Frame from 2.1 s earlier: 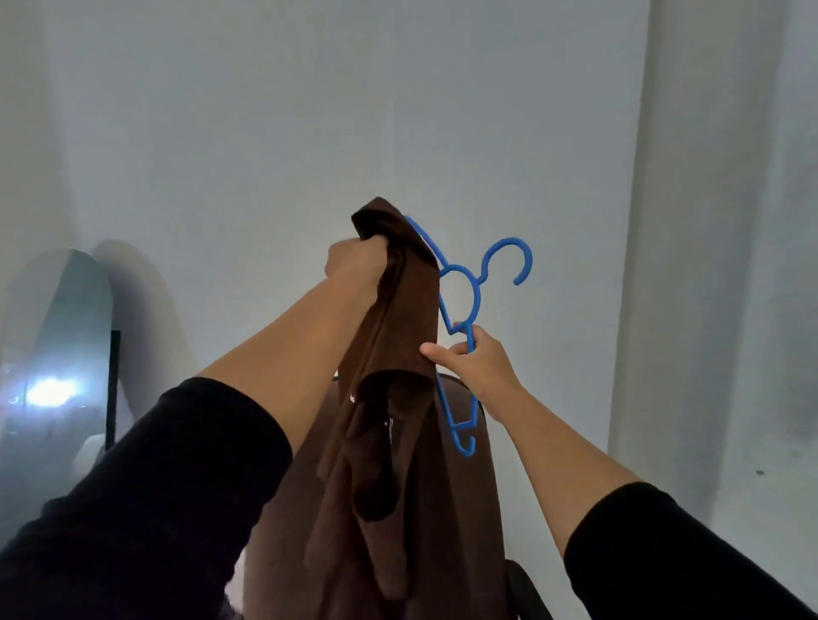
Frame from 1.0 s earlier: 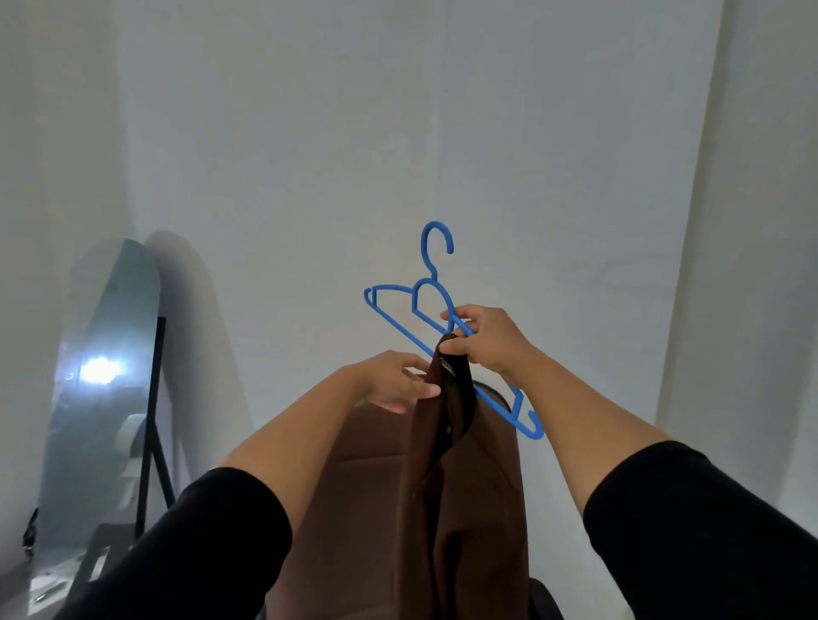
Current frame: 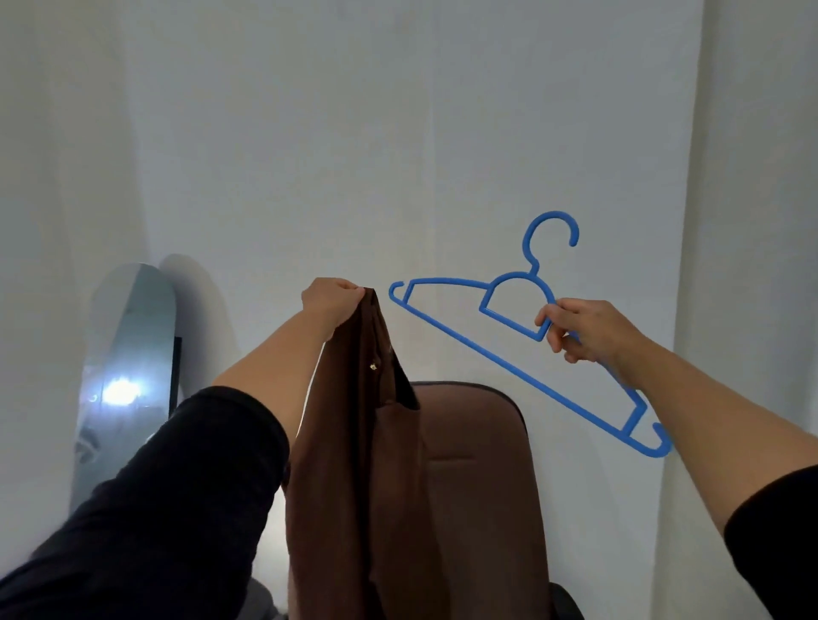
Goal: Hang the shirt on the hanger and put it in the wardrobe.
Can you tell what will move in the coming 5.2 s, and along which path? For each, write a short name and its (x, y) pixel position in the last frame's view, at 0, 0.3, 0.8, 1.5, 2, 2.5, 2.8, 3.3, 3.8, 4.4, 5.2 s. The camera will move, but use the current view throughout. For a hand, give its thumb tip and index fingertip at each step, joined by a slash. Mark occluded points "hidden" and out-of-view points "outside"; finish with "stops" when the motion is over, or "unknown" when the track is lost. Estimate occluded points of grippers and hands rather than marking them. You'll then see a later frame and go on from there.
brown long-sleeved shirt: (358, 467) (342, 468) (360, 472) (422, 460) (417, 452) (390, 425) (398, 440) (424, 456) (421, 446) (412, 441) (382, 426)
blue plastic hanger: (518, 307) (512, 317) (503, 319) (492, 318) (466, 292) (445, 271) (409, 278) (383, 288) (382, 289) (411, 278) (394, 261)
left hand: (359, 287)/(361, 292) (348, 287)/(348, 290) (353, 288)/(355, 290) (478, 264)/(481, 271) (448, 247)/(455, 251) (423, 222)/(433, 227) (388, 235)/(395, 239) (359, 251)/(365, 253) (376, 252)/(365, 268) (429, 254)/(390, 255) (410, 242)/(373, 232)
right hand: (548, 306)/(535, 329) (550, 313)/(536, 339) (544, 315)/(530, 341) (508, 312)/(495, 335) (504, 345)/(487, 352) (482, 408)/(470, 383) (493, 385)/(493, 383) (504, 335)/(486, 324) (498, 349)/(496, 343) (506, 341)/(470, 309) (493, 347)/(480, 331)

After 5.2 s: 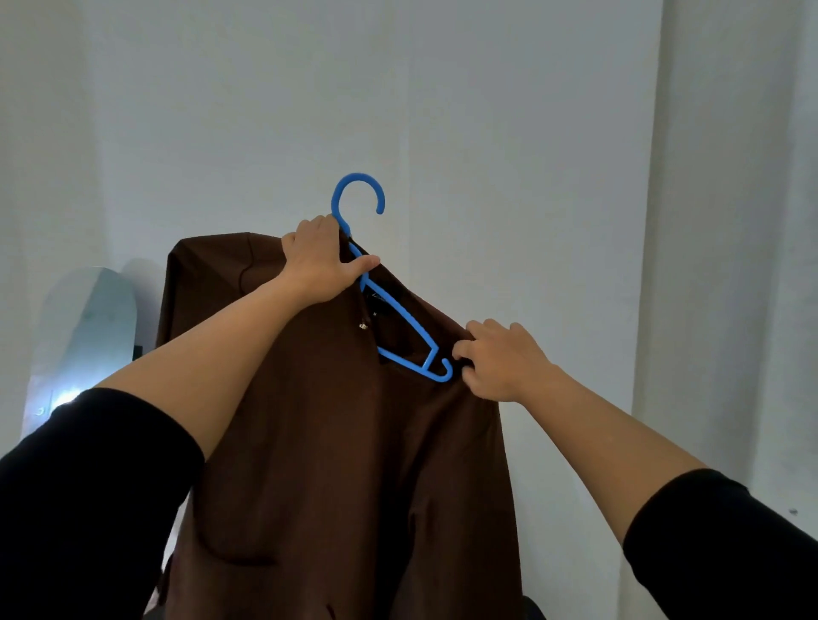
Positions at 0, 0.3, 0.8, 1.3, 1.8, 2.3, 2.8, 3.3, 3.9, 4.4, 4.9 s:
brown long-sleeved shirt: (345, 441) (347, 445) (354, 442) (397, 457) (416, 463) (406, 471) (421, 489) (592, 551) outside outside outside
blue plastic hanger: (362, 271) (354, 271) (359, 276) (402, 303) (411, 309) (407, 300) (416, 302) (605, 326) outside outside outside
left hand: (377, 252)/(340, 242) (369, 250)/(332, 248) (370, 250)/(332, 250) (390, 270)/(374, 281) (399, 279)/(385, 285) (367, 310)/(354, 309) (377, 300)/(370, 308) (512, 342)/(544, 312) outside outside outside
right hand: (460, 359)/(448, 343) (444, 373)/(461, 366) (452, 364)/(461, 369) (440, 285)/(445, 286) (469, 316)/(457, 310) (483, 305)/(473, 302) (508, 315)/(505, 309) (738, 328)/(694, 302) outside outside outside

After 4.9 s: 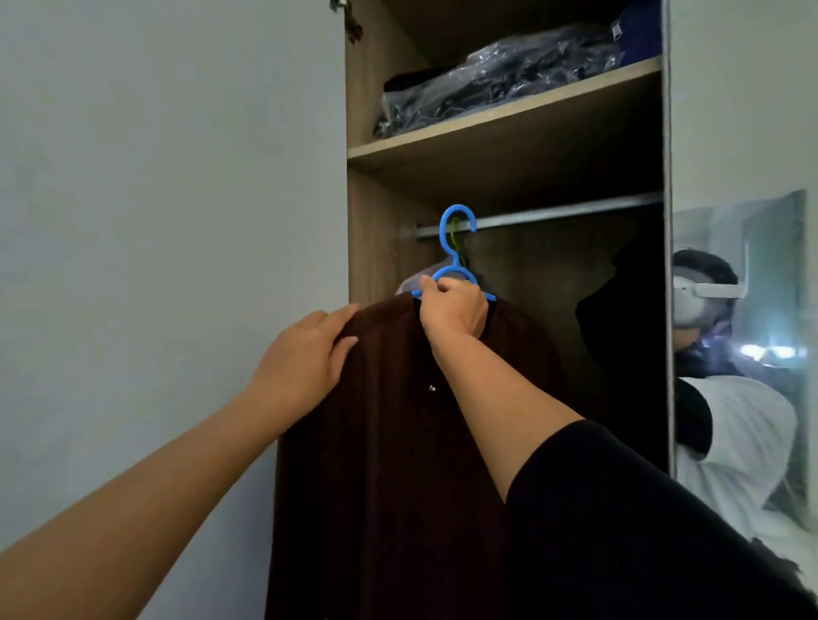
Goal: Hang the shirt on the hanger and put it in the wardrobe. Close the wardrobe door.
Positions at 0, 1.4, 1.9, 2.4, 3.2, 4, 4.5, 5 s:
brown long-sleeved shirt: (403, 467) (473, 355) (485, 381) (584, 475) (584, 475) (584, 475) (584, 475) hidden
blue plastic hanger: (454, 275) (506, 243) (507, 246) (512, 262) (512, 262) (512, 262) (512, 262) hidden
white wardrobe door: (173, 281) (173, 281) (173, 281) (173, 281) (129, 324) (86, 466) (511, 557) (624, 474)
left hand: (355, 332)/(354, 300) (452, 297)/(461, 282) (448, 322)/(448, 302) (262, 299)/(264, 253) outside (3, 327)/(19, 253) (466, 309)/(462, 145) (648, 289)/(641, 203)
right hand: (425, 272)/(421, 294) (494, 251)/(498, 258) (491, 254)/(501, 252) (343, 285)/(352, 242) (38, 511)/outside outside outside/(440, 537) (686, 545)/(635, 469)

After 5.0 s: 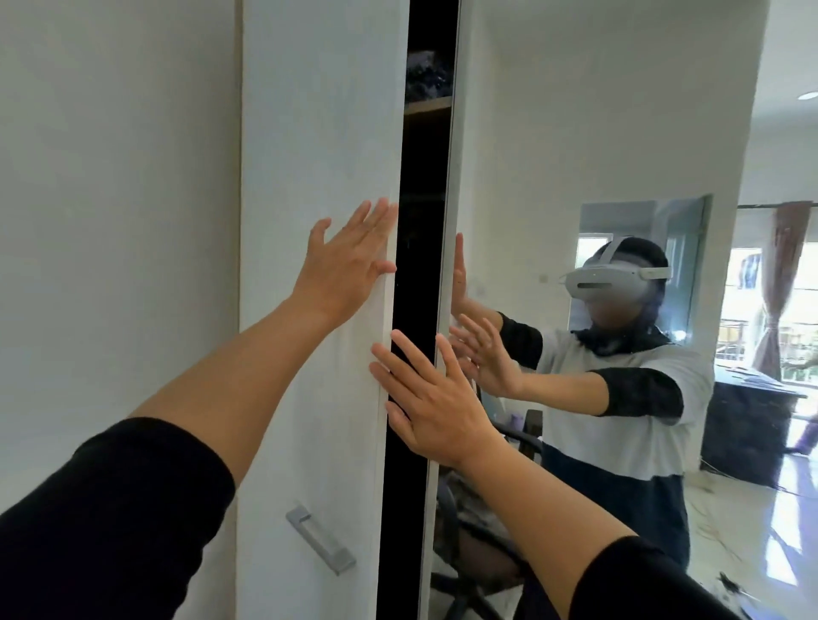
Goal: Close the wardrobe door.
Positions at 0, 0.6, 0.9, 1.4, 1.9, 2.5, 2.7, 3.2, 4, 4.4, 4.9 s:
white wardrobe door: (317, 345) (320, 287) (350, 582) stops
left hand: (388, 256)/(387, 203) (424, 290)/(428, 239) (494, 300)/(490, 248) outside outside outside outside unknown
right hand: (389, 401)/(380, 364) (424, 397)/(434, 355) (476, 439)/(473, 385) outside outside outside outside unknown

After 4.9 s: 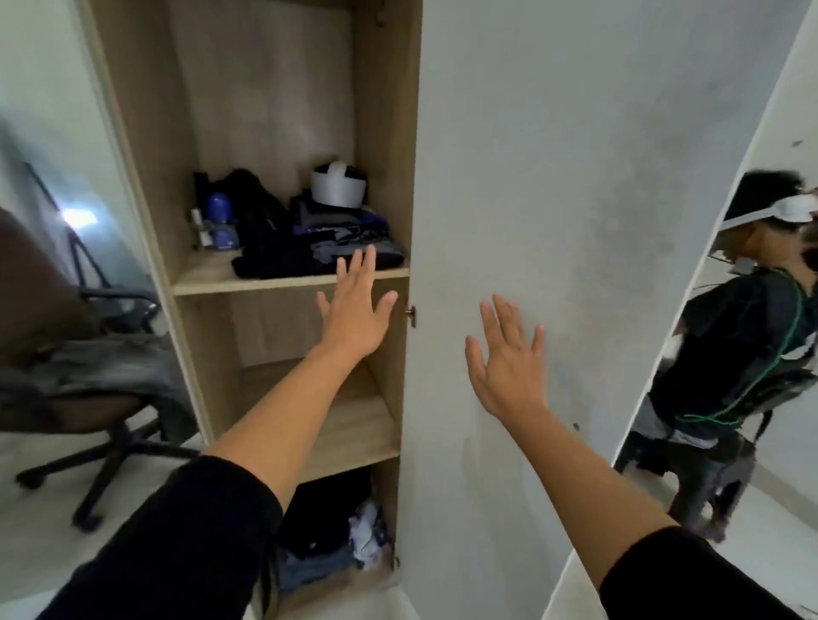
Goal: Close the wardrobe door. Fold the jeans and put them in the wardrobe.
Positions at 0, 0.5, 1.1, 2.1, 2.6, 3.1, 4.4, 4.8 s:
left hand: (390, 289)/(369, 244) (126, 513)/(20, 485) unknown
right hand: (471, 337)/(484, 299) (268, 432)/(274, 386) unknown

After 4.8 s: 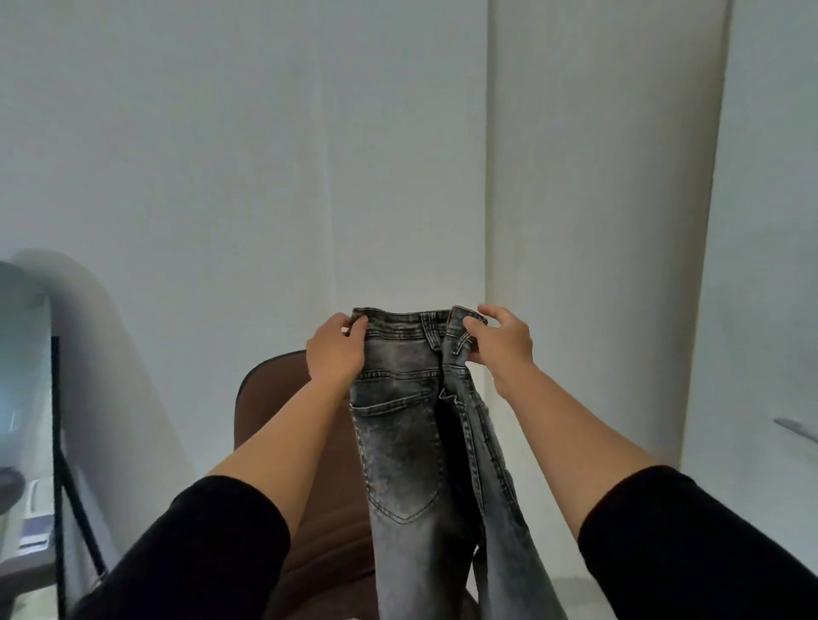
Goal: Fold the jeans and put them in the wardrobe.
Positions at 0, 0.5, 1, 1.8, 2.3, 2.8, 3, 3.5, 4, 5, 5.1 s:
dark gray jeans: (441, 467) (402, 481) (394, 479) (410, 461) (382, 451) (388, 416) (383, 412) (375, 460) (315, 473) (382, 497) (375, 497)
left hand: (360, 315)/(355, 327) (419, 336)/(401, 333) (361, 350)/(373, 342) (345, 345)/(352, 336) (331, 309)/(333, 291) (360, 429)/(331, 380) (362, 414)/(318, 366) (336, 366)/(333, 331) (288, 328)/(287, 303) (347, 421)/(315, 364) (350, 396)/(326, 345)
right hand: (467, 321)/(476, 308) (445, 323)/(434, 330) (416, 362)/(444, 309) (402, 330)/(410, 308) (414, 375)/(419, 360) (378, 276)/(384, 271) (386, 265)/(393, 264) (418, 288)/(459, 288) (360, 439)/(379, 367) (405, 360)/(406, 329) (407, 369)/(414, 331)

